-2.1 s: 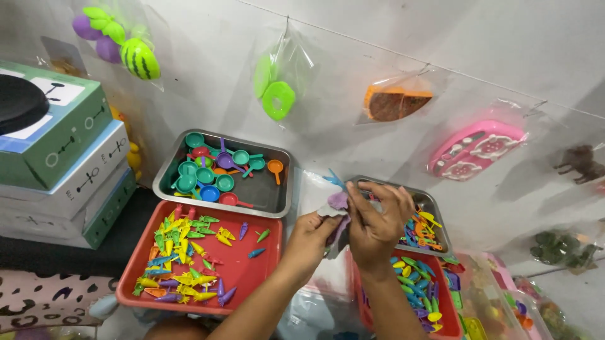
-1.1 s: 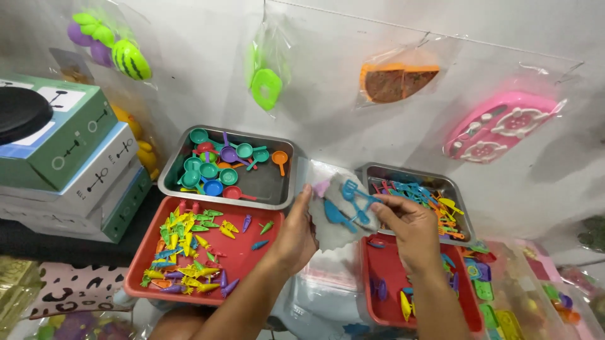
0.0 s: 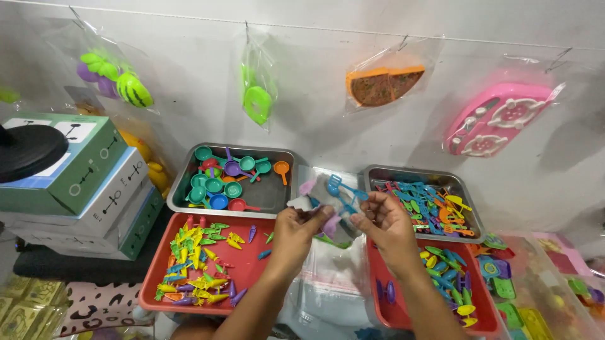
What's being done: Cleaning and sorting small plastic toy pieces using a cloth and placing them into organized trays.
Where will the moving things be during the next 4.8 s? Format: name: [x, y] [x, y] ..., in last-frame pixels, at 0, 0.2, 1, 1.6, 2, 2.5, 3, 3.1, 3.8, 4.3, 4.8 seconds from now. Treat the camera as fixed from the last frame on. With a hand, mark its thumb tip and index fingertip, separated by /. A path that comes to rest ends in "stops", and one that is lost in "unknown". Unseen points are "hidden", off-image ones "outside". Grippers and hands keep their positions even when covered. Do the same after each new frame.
grey and purple cloth: [326, 210] [321, 204] [328, 210] [317, 207] [317, 207] [330, 209] [322, 211] [319, 215] [322, 218] [325, 226] [319, 213]
blue toy utensil set: [344, 195] [340, 193] [341, 194] [340, 204] [342, 212] [343, 209] [333, 222] stops
left hand: [330, 207]/[328, 217] [319, 204]/[329, 209] [330, 215]/[323, 220] [321, 195]/[313, 206] [307, 211]/[310, 216] [320, 214]/[329, 211] [340, 224]/[326, 225] [341, 226]/[320, 231] [336, 220]/[316, 222] [331, 221]/[328, 219] [335, 225]/[330, 225]
right hand: [351, 215]/[364, 197] [346, 218]/[360, 219] [345, 223]/[345, 224] [355, 213]/[350, 213] [363, 215]/[358, 218] [358, 214]/[355, 218] [349, 225]/[344, 225] [347, 225]/[343, 226] [349, 222]/[344, 224] [355, 219]/[350, 224] [349, 221]/[344, 222]

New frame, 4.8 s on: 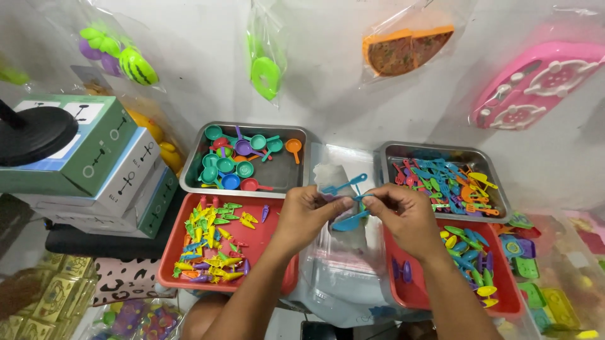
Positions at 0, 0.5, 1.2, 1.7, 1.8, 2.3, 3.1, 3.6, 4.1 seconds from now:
grey and purple cloth: [335, 193] [337, 185] [343, 226] [352, 220] [350, 216] [342, 211] [345, 202] [347, 205] [342, 202]
blue toy utensil set: [350, 201] [367, 203] [367, 211] [367, 199] [371, 206] [363, 177] [361, 190] [369, 195] [367, 188]
left hand: [351, 205]/[346, 205] [314, 178]/[338, 189] [350, 202]/[345, 196] [346, 201]/[349, 195] [342, 200]/[347, 193] [341, 193]/[332, 185] [329, 190]/[337, 174] [354, 202]/[355, 206] [351, 197]/[346, 208]
right hand: [367, 200]/[361, 202] [385, 191]/[380, 194] [364, 201]/[358, 200] [363, 204]/[359, 196] [359, 206]/[357, 197] [354, 204]/[356, 186] [364, 198]/[361, 202] [371, 202]/[367, 203] [370, 200]/[364, 196]

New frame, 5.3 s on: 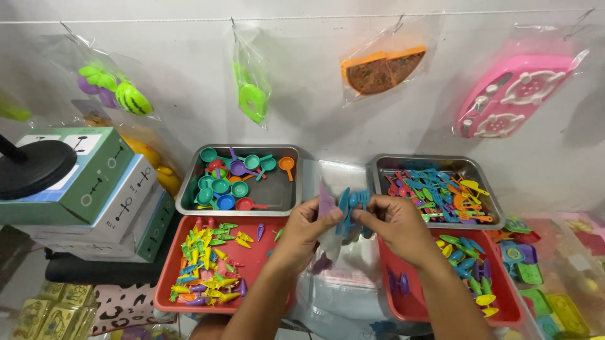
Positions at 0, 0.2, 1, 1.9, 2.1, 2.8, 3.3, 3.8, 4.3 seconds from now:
grey and purple cloth: [328, 229] [330, 227] [342, 223] [344, 218] [342, 217] [340, 214] [341, 214] [340, 224] [307, 202]
blue toy utensil set: [352, 209] [349, 204] [334, 198] [333, 197] [333, 195] [334, 195] [327, 198] [341, 204] [359, 202]
left hand: [344, 211]/[339, 210] [336, 207]/[329, 207] [316, 205]/[318, 196] [343, 224]/[335, 208] [339, 220]/[330, 206] [339, 215]/[326, 200] [338, 215]/[325, 207] [342, 238]/[336, 206] [309, 209]/[302, 189]
right hand: [353, 212]/[360, 219] [354, 215]/[358, 190] [390, 198]/[366, 199] [353, 211]/[350, 199] [353, 217]/[350, 201] [349, 209]/[352, 211] [353, 219]/[348, 204] [349, 215]/[350, 205] [369, 206]/[369, 200]

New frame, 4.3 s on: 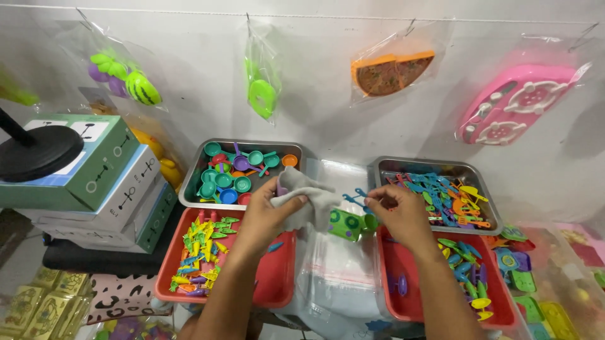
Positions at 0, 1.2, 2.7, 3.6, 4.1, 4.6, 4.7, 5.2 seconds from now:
grey and purple cloth: [308, 198] [401, 195] [374, 214] [369, 197] [357, 215] [359, 234] [358, 246] [361, 231]
blue toy utensil set: [358, 199] [336, 243] stops
teal toy pan: hidden hidden [363, 198] [351, 193] [355, 203] [343, 224] [344, 223] [359, 202]
left hand: [310, 205]/[303, 185] [244, 157]/[242, 158] [351, 217]/[345, 192] [344, 214]/[343, 213] [342, 217]/[346, 216] [337, 220]/[341, 224] [336, 219]/[341, 224] [351, 218]/[354, 222]
right hand: [368, 203]/[369, 198] [425, 178]/[416, 174] [361, 213]/[370, 184] [365, 202]/[394, 171] [415, 189]/[374, 188] [359, 215]/[360, 219] [360, 212]/[358, 214] [365, 199]/[357, 202]

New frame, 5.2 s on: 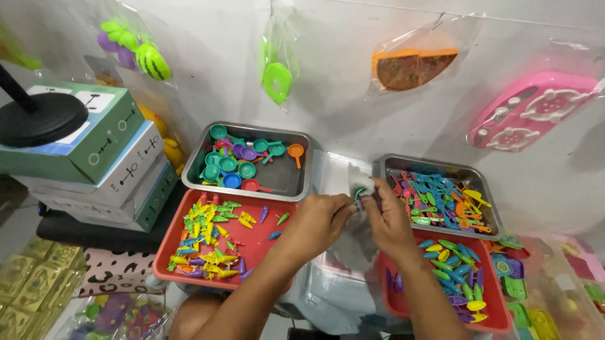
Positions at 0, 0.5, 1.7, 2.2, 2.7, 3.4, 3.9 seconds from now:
grey and purple cloth: [359, 225] [428, 199] [533, 198] [446, 224] [455, 222] [381, 227] [363, 230]
teal toy pan: [359, 195] [346, 214] [346, 208] [346, 208] [346, 208] hidden hidden
green toy vegetable pair: hidden hidden [444, 242] [443, 210] [483, 224] [388, 200] [367, 198]
left hand: [350, 211]/[352, 215] [331, 213]/[330, 212] [434, 255]/[437, 241] [430, 216]/[433, 204] [416, 190]/[429, 182] [352, 213]/[373, 206] [336, 207]/[364, 197]
right hand: [365, 193]/[357, 195] [463, 163]/[436, 163] [583, 195]/[566, 174] [510, 202]/[447, 186] [486, 229]/[488, 188] [399, 212]/[404, 179] [373, 209]/[378, 177]

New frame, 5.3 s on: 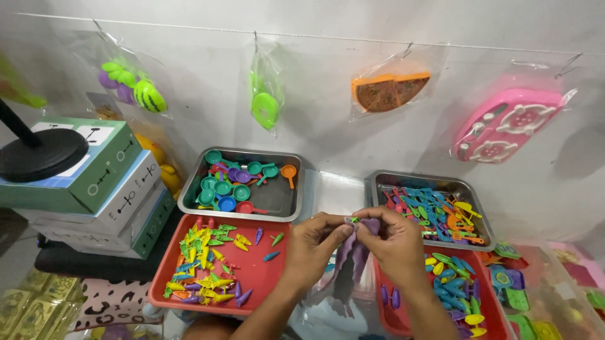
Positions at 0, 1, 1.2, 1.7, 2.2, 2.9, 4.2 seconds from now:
grey and purple cloth: [352, 257] [351, 255] [344, 245] [344, 245] [344, 244] [341, 254] [406, 222]
green toy vegetable pair: [354, 220] [352, 219] [349, 212] [350, 214] [348, 216] [379, 208] [353, 254]
left hand: [347, 231]/[351, 224] [350, 235]/[350, 218] [341, 226]/[341, 216] [342, 229]/[343, 210] [339, 229]/[341, 219] [341, 226]/[338, 216] [224, 230]/[232, 223]
right hand: [358, 231]/[355, 217] [357, 224]/[352, 212] [357, 225]/[353, 205] [358, 231]/[352, 212] [359, 226]/[351, 209] [383, 203]/[380, 198] [417, 197]/[399, 205]

